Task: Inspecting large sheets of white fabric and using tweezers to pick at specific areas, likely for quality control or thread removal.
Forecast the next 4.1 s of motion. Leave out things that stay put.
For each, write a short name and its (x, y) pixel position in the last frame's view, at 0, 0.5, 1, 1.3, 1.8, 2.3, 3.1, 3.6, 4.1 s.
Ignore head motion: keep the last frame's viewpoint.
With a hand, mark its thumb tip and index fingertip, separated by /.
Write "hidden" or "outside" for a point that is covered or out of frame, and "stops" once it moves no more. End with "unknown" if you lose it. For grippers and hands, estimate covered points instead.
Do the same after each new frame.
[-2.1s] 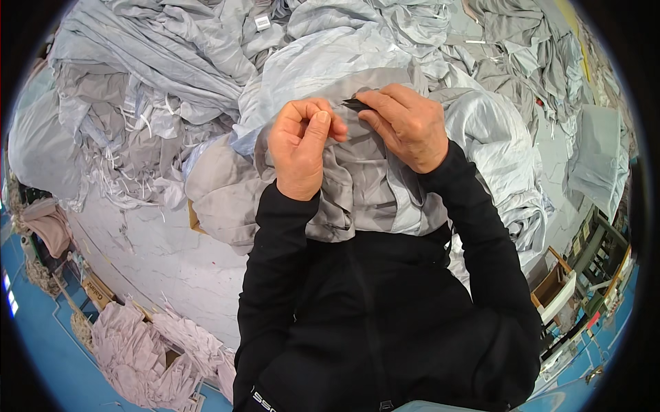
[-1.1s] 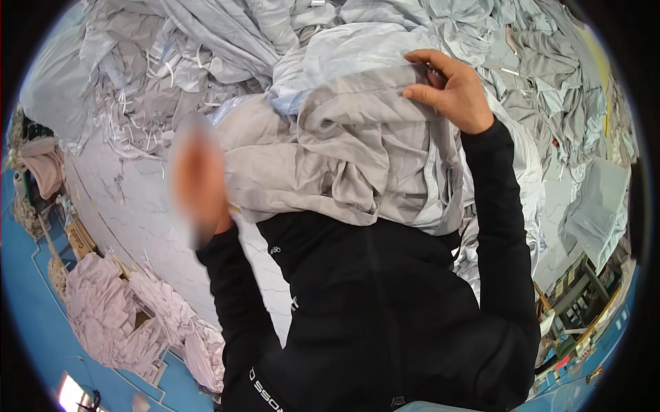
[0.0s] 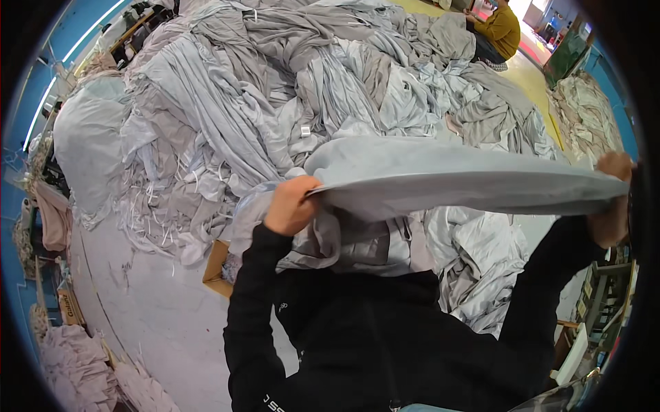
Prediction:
grey and pale blue fabric sheet: (412, 191) (358, 212) (356, 219) (363, 219) (338, 218) (355, 214) (382, 209) (379, 201) (368, 208)
small black thread snips: hidden (450, 133) (408, 163) (386, 178) (397, 182) (411, 165) (395, 170) (412, 164) (378, 175)
left hand: (310, 196)/(318, 187) (266, 220)/(272, 221) (326, 199)/(316, 191) (361, 188)/(350, 185) (244, 220)/(241, 225) (315, 230)/(285, 203) (375, 185)/(376, 170) (367, 171)/(365, 172) (360, 169)/(356, 174)
right hand: (602, 165)/(602, 172) (442, 140)/(449, 141) (395, 162)/(394, 159) (376, 180)/(374, 176) (385, 182)/(383, 180) (399, 161)/(393, 160) (382, 173)/(383, 175) (400, 163)/(397, 170) (381, 179)/(379, 168)

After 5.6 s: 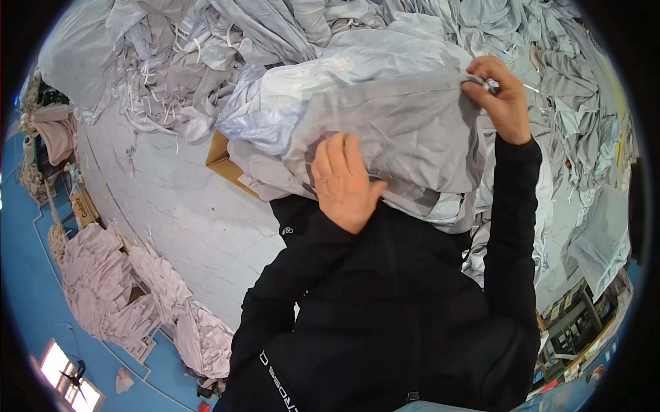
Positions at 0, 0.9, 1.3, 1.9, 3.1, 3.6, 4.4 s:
grey and pale blue fabric sheet: (376, 129) (405, 117) (422, 128) (418, 135) (380, 120) (367, 123) (421, 122)
small black thread snips: (489, 84) (521, 103) (480, 114) (460, 117) (492, 116) (475, 101) (492, 98)
left hand: (363, 167)/(344, 140) (288, 94)/(277, 83) (418, 100)/(425, 75) (414, 93)/(416, 89) (201, 122)/(203, 124) (213, 145)/(198, 129) (412, 89)/(417, 85)
right hand: (467, 85)/(476, 79) (507, 94)/(511, 91) (463, 101)/(465, 93) (447, 120)/(451, 98) (478, 111)/(486, 94) (455, 100)/(461, 75) (474, 93)/(481, 77)

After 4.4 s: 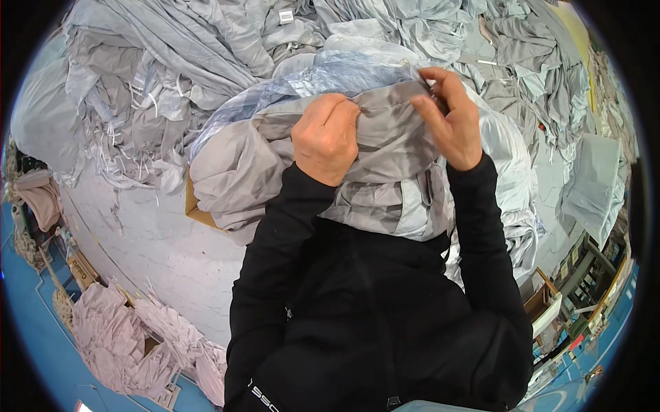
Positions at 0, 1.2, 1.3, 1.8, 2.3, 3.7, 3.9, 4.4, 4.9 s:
grey and pale blue fabric sheet: (366, 144) (363, 160) (363, 160) (349, 165) (348, 165) (365, 144) (356, 133) (355, 144) (364, 144)
small black thread snips: (437, 98) (376, 116) (376, 116) (347, 126) (344, 125) (545, 142) (515, 108) (431, 109) (416, 99)
left hand: (351, 112)/(354, 108) (348, 126)/(347, 126) (346, 125)/(345, 126) (317, 127)/(317, 127) (316, 132)/(316, 133) (258, 155)/(264, 141) (290, 157)/(300, 140) (331, 167)/(332, 152) (349, 122)/(347, 104)
right hand: (417, 98)/(422, 77) (384, 126)/(378, 103) (383, 128)/(378, 104) (363, 138)/(353, 114) (361, 135)/(351, 113) (518, 134)/(520, 134) (502, 106)/(503, 101) (410, 114)/(408, 97) (393, 102)/(402, 91)

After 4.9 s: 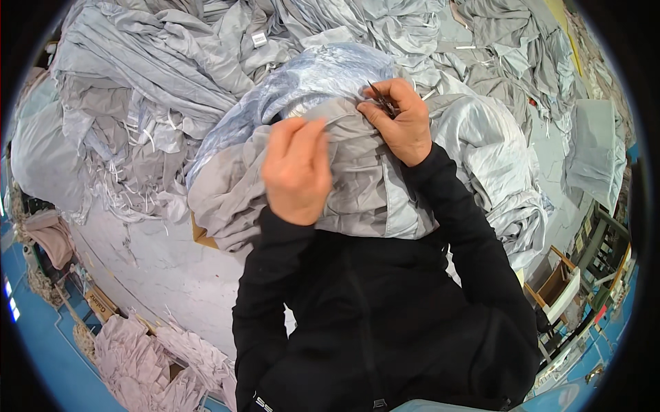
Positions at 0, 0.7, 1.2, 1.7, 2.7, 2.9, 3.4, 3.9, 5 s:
grey and pale blue fabric sheet: (345, 154) (359, 162) (355, 171) (359, 172) (338, 149) (340, 148) (323, 149) (327, 154) (341, 153)
small black thread snips: (385, 102) (392, 110) (362, 122) (364, 123) (435, 91) (435, 102) (419, 89) (486, 74) (465, 120)
left hand: (319, 138)/(313, 121) (348, 114)/(342, 117) (338, 115)/(336, 122) (340, 119)/(338, 125) (168, 224)/(175, 227) (177, 258)/(161, 259) (273, 161)/(266, 146) (281, 192)/(278, 188) (257, 180)/(260, 184)
right hand: (363, 109)/(369, 96) (382, 114)/(384, 91) (372, 131)/(371, 111) (373, 133)/(374, 115) (433, 93)/(430, 84) (419, 98)/(413, 87) (401, 92)/(406, 90) (463, 80)/(465, 78) (446, 117)/(449, 113)

